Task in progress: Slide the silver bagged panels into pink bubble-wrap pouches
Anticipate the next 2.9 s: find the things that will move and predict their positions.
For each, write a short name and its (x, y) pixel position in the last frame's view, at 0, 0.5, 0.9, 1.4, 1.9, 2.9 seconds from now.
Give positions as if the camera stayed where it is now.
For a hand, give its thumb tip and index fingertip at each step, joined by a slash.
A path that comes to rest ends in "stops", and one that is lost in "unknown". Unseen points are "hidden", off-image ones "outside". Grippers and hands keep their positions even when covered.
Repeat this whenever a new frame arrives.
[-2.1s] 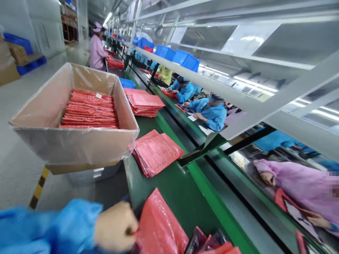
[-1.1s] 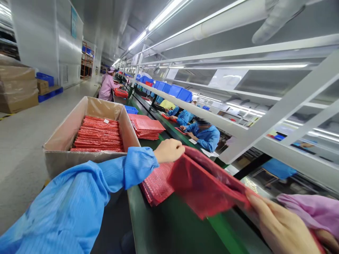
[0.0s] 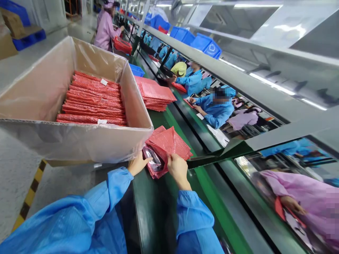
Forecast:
left hand: (151, 157)/(144, 142) (157, 125)/(151, 116) (155, 98)/(151, 94) (157, 103)/(155, 95) (165, 162)/(168, 153) outside
right hand: (169, 154)/(170, 160) (160, 160)/(162, 158) (159, 164)/(164, 158) unknown

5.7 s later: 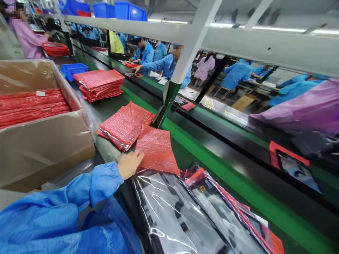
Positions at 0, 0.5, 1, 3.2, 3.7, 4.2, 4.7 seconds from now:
pink bubble-wrap pouch: (156, 150) (146, 160) (146, 160) (167, 141) (129, 113) (152, 125) (152, 125)
silver bagged panel: (225, 219) (225, 219) (225, 219) (225, 219) (225, 219) (219, 222) (223, 236)
pink bubble-wrap pouch: (197, 176) (197, 176) (197, 176) (197, 176) (197, 176) (190, 179) (205, 179)
left hand: (137, 164)/(140, 161) (138, 193)/(135, 201) (142, 184)/(139, 172) (135, 108)/(132, 113) unknown

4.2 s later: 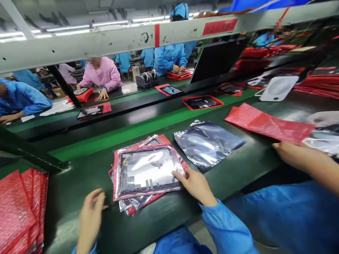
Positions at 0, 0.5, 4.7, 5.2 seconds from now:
silver bagged panel: (148, 170) (149, 178) hidden hidden
pink bubble-wrap pouch: (117, 175) (114, 168) (121, 163) (104, 182)
left hand: (110, 180)/(109, 181) (110, 171)/(109, 174) (113, 194)/(119, 180) (117, 223)/(118, 234)
right hand: (176, 168)/(187, 177) (187, 184)/(193, 201) unknown

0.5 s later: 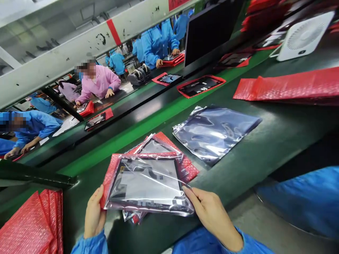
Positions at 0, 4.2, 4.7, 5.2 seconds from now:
silver bagged panel: (147, 185) hidden hidden outside
pink bubble-wrap pouch: (110, 180) (120, 172) (105, 195) (94, 213)
left hand: (104, 185)/(106, 187) (113, 206)/(118, 191) (118, 238)/(120, 249) outside/(81, 253)

